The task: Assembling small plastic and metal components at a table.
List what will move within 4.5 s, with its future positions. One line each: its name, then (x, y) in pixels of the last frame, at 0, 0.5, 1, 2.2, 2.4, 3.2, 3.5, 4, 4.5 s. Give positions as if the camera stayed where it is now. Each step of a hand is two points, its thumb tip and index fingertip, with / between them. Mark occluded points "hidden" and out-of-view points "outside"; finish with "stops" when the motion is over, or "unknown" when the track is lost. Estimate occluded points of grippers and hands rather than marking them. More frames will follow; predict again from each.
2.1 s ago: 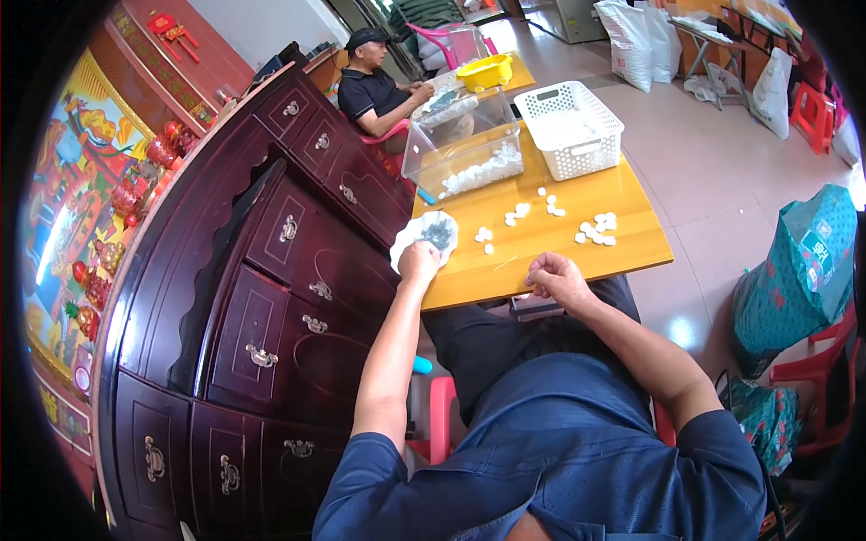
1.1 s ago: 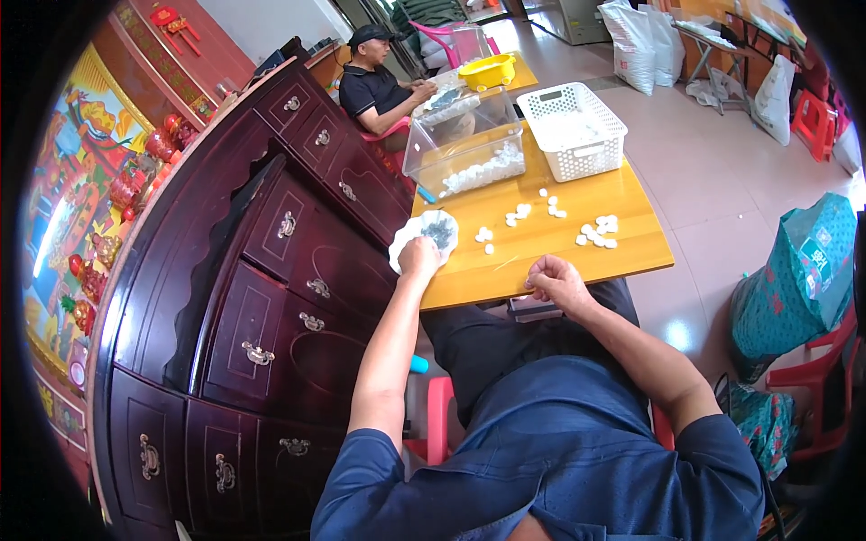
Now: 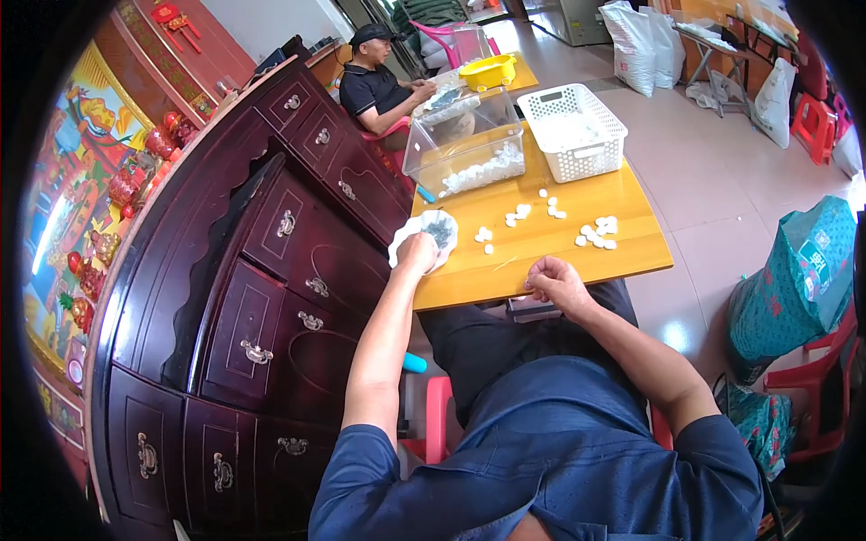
left hand: (437, 249)/(431, 251) (434, 247)/(428, 252) (433, 244)/(426, 243) (513, 275)/(509, 271) (515, 280)/(511, 275) (516, 277)/(513, 277) (515, 275)/(513, 278) (445, 254)/(443, 256) (509, 283)/(509, 270)

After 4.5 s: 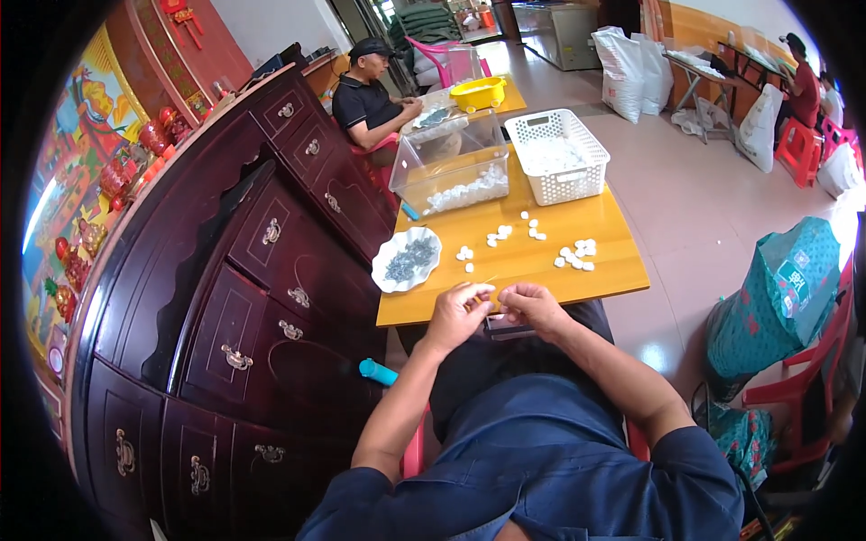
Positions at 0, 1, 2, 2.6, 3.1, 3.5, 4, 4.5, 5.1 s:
left hand: (488, 302)/(489, 289) (486, 301)/(490, 302) (490, 302)/(492, 303) (489, 304)/(491, 306) (489, 304)/(493, 305) (491, 307)/(491, 307) (491, 305)/(492, 306) (466, 271)/(457, 268) (466, 259)/(461, 262)
right hand: (503, 294)/(501, 301) (505, 296)/(500, 292) (503, 305)/(503, 292) (503, 306)/(503, 293) (501, 306)/(501, 293) (501, 309)/(503, 295) (501, 308)/(505, 294) (504, 297)/(508, 286) (506, 296)/(510, 285)

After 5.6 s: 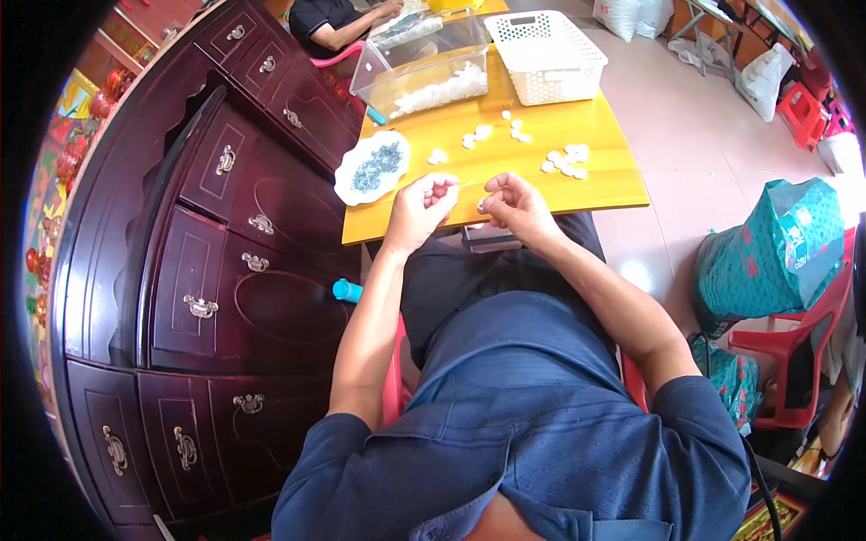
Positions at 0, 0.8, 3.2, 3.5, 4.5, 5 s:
left hand: (455, 193)/(455, 186) (452, 206)/(453, 198) (467, 219)/(469, 205) (468, 221)/(470, 208) (484, 226)/(471, 199) (479, 222)/(474, 204)
right hand: (485, 204)/(486, 192) (485, 201)/(485, 191) (480, 217)/(479, 206) stops

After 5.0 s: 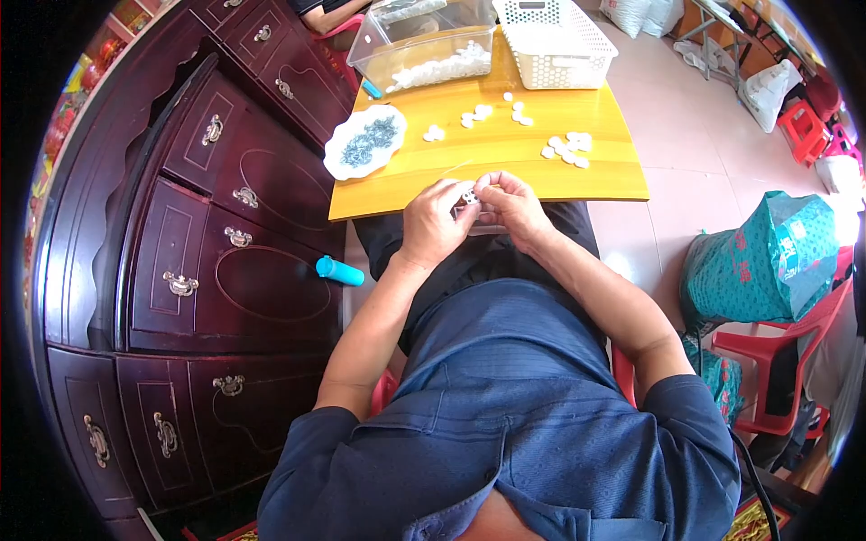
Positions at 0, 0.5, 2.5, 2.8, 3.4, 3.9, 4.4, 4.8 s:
white oval plastic piece: (470, 197) (469, 195) (543, 157) (555, 162) (641, 175) hidden hidden hidden
white oval plastic piece: (470, 197) (469, 195) (543, 157) (555, 162) (641, 175) hidden hidden hidden
left hand: (474, 204)/(470, 185) (472, 200)/(472, 185) (545, 159)/(548, 144) (556, 170)/(560, 144) (593, 187)/(598, 135) (644, 174)/(646, 156) (659, 180)/(646, 181) (672, 189)/(661, 183)
right hand: (478, 186)/(480, 187) (477, 187)/(481, 187) (556, 157)/(561, 156) (568, 158)/(565, 158) (661, 163)/(638, 155) (649, 166)/(632, 156) (646, 177)/(637, 168) (652, 192)/(644, 183)

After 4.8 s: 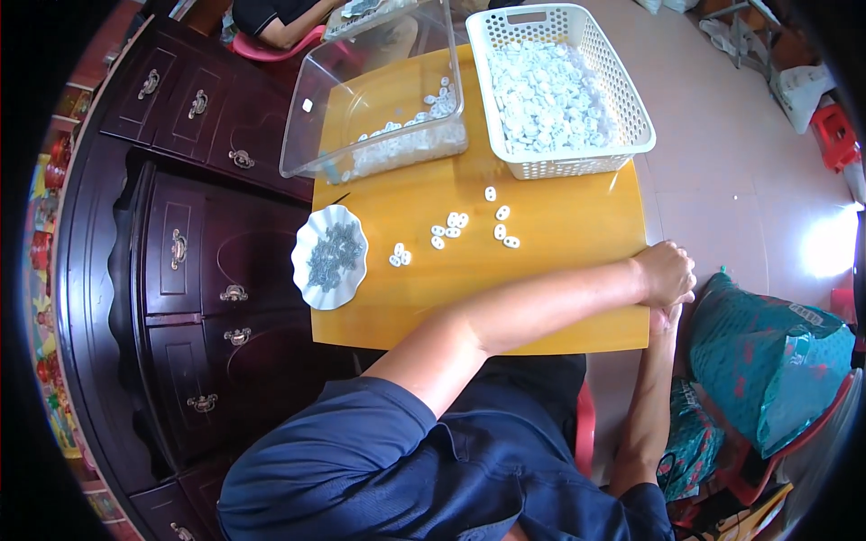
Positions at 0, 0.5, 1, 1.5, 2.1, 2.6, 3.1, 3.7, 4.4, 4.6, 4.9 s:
left hand: (687, 303)/(678, 287) (604, 299)/(602, 292) (366, 148)/(371, 141) (386, 149)/(403, 153) (396, 133)/(411, 137) (399, 119)/(408, 121) (408, 139)/(420, 139) (431, 143)/(415, 150) (474, 131)/(453, 128) (476, 134)/(467, 137) (472, 145)/(477, 149)
right hand: (668, 278)/(662, 265) (737, 230)/(732, 214) (557, 72)/(554, 55) (448, 138)/(436, 129) (452, 168)/(440, 157) (452, 177)/(438, 164) (451, 176)/(436, 164) (444, 182)/(433, 168) stops

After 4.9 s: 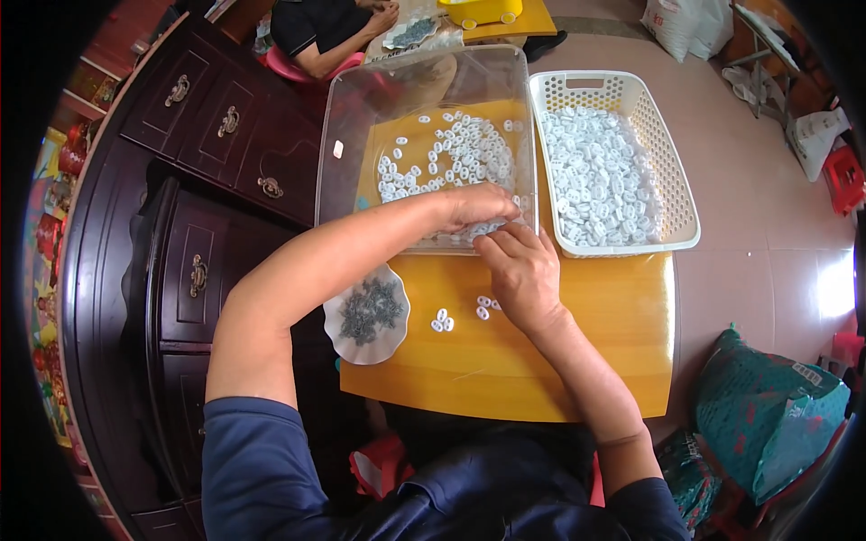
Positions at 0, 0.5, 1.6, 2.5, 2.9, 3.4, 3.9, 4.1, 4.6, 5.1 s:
clear plastic bin: (429, 149) (419, 150) (416, 190) stops
handful of white plastic pieces: hidden hidden (436, 221) (519, 308) (523, 319) (520, 319) (519, 313) (519, 313) (518, 314) (512, 316)
left hand: (518, 216)/(519, 216) (512, 216)/(518, 216) (442, 167)/(454, 166) (522, 301)/(528, 283) (501, 302)/(510, 278) (484, 303)/(488, 287) (472, 322)/(484, 302) (478, 322)/(489, 303) (478, 321)/(488, 303) (460, 332)/(471, 313)
right hand: (497, 253)/(485, 248) (494, 251)/(485, 246) (513, 287)/(522, 233) (549, 318)/(544, 285) (575, 326)/(572, 289) (559, 338)/(564, 313) (530, 355)/(526, 330) (527, 356)/(523, 331) (536, 359)/(535, 335) (541, 294)/(543, 264)

